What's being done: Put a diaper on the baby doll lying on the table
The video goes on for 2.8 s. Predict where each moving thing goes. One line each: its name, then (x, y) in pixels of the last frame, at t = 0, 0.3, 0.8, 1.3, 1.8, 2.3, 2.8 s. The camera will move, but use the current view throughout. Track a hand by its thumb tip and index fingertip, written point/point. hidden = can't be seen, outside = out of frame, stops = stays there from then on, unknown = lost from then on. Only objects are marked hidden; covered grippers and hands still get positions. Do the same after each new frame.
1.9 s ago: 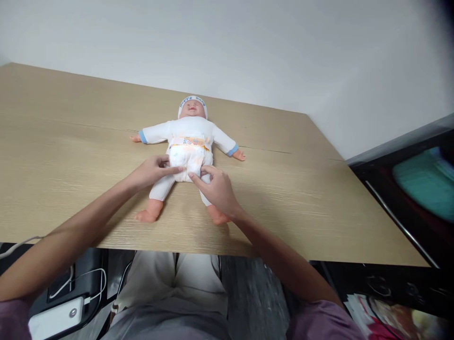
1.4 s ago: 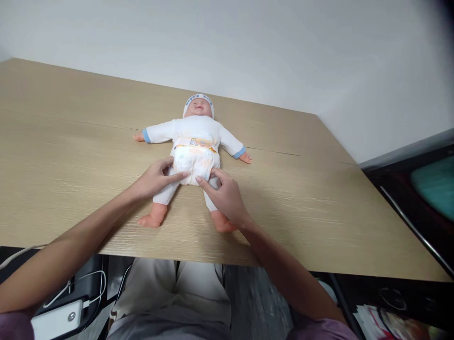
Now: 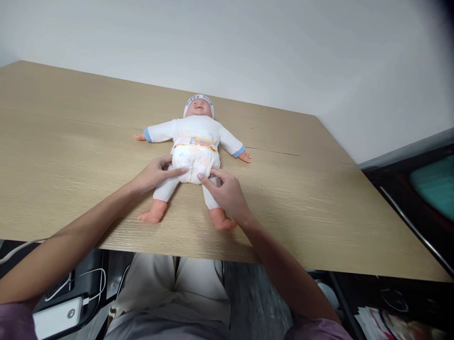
baby doll in white outfit: (196, 138) (196, 138) (196, 138) (196, 138) (206, 141) outside (175, 339)
white diaper with orange print: (194, 161) (194, 162) (195, 161) (197, 162) (212, 170) outside outside
left hand: (189, 170)/(190, 164) (190, 170)/(189, 165) (186, 163)/(189, 164) (168, 147)/(162, 133) (178, 140)/(166, 127) unknown
right hand: (199, 173)/(206, 184) (199, 172)/(204, 181) (205, 170)/(211, 178) (235, 157)/(240, 150) (225, 142)/(228, 141) (241, 311)/(215, 286) (206, 303)/(199, 289)

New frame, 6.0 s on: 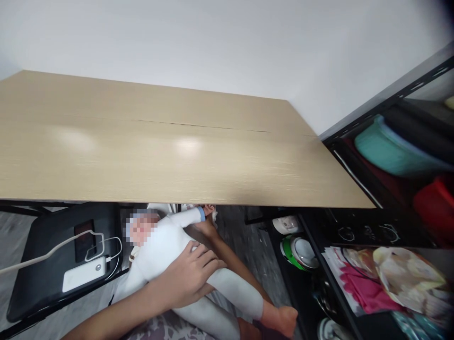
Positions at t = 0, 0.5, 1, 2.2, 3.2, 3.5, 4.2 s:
baby doll in white outfit: (172, 255) (172, 256) (172, 256) (164, 280) (199, 221) (189, 182) (185, 131)
white diaper with orange print: (195, 233) (200, 235) (204, 236) hidden hidden (198, 235) (198, 235)
left hand: (216, 291)/(225, 266) (218, 302)/(218, 276) (218, 301)/(220, 275) unknown

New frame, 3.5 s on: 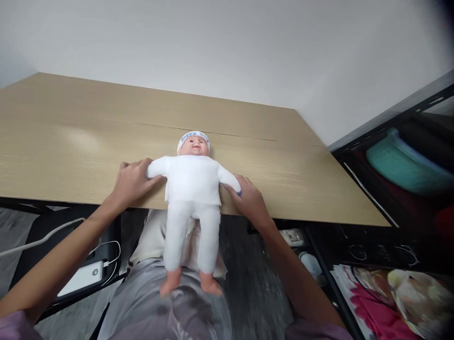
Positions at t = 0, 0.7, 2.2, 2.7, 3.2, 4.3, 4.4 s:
baby doll in white outfit: (194, 189) (190, 136) (191, 128) stops
white diaper with orange print: (194, 246) (194, 246) (194, 246) (205, 254) (201, 258) (183, 215) (184, 215)
left hand: (163, 176)/(152, 169) (171, 129)/(163, 125) (187, 242)/(186, 245) (210, 247)/(205, 241) (185, 300)/(178, 263) (162, 219)/(169, 212) (159, 199)/(170, 189)
right hand: (226, 184)/(229, 177) (213, 137)/(221, 134) (226, 238)/(229, 231) (212, 237)/(209, 235) (221, 285)/(221, 257) (173, 214)/(176, 191) (173, 214)/(176, 191)

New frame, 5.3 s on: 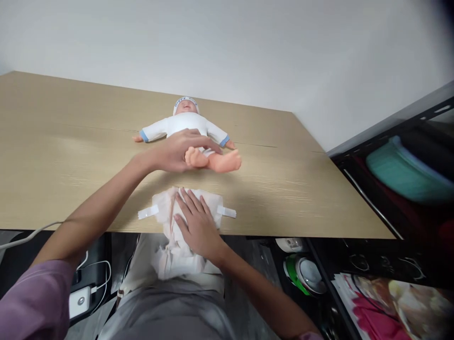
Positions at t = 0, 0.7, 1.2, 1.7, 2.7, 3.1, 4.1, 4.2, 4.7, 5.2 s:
white diaper with orange print: (186, 231) hidden hidden (183, 176) (183, 179) (186, 164) (187, 156) stops
left hand: (202, 163)/(217, 156) (205, 142)/(218, 126) (203, 155)/(213, 140) (168, 181)/(176, 175) (173, 201)/(176, 182) (168, 154)/(168, 155) (171, 128)/(169, 127) (176, 122)/(176, 120) (208, 159)/(206, 147) (207, 160)/(207, 142)

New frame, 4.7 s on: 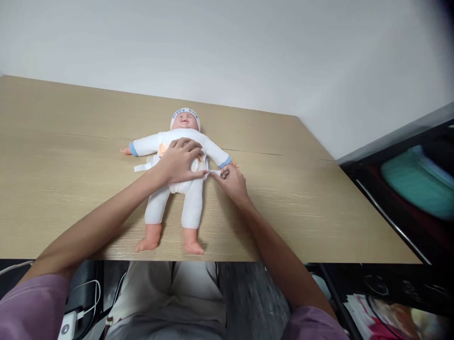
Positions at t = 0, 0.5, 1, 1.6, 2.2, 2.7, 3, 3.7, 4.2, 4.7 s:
left hand: (206, 172)/(203, 158) (204, 174)/(205, 153) (204, 175)/(203, 151) (150, 162)/(145, 160) (154, 149)/(145, 159) (162, 139)/(162, 140) (168, 148)/(165, 150) (168, 197)/(167, 199) (176, 189)/(163, 192) (173, 188)/(165, 187)
right hand: (211, 173)/(221, 177) (202, 156)/(209, 165) (199, 174)/(192, 156) (195, 146)/(186, 144) (161, 158)/(160, 140) (168, 148)/(164, 136) (170, 149)/(166, 139) (185, 214)/(183, 216) (182, 192)/(185, 195) (180, 189)/(186, 184)

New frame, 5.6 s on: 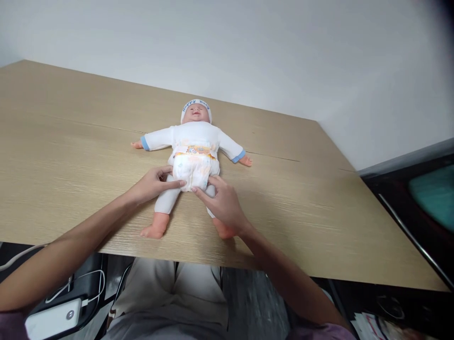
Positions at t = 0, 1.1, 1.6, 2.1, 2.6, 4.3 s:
baby doll in white outfit: (195, 147) (195, 147) (197, 146) (237, 269) outside outside
white diaper with orange print: (193, 169) (194, 169) (195, 168) (265, 319) outside outside
left hand: (189, 183)/(185, 181) (166, 169)/(166, 167) (175, 142)/(166, 132) (158, 280)/(153, 238) outside outside
right hand: (195, 187)/(203, 193) (218, 200)/(215, 189) (222, 148)/(224, 145) (260, 205)/(251, 190) (196, 288)/(185, 270) outside

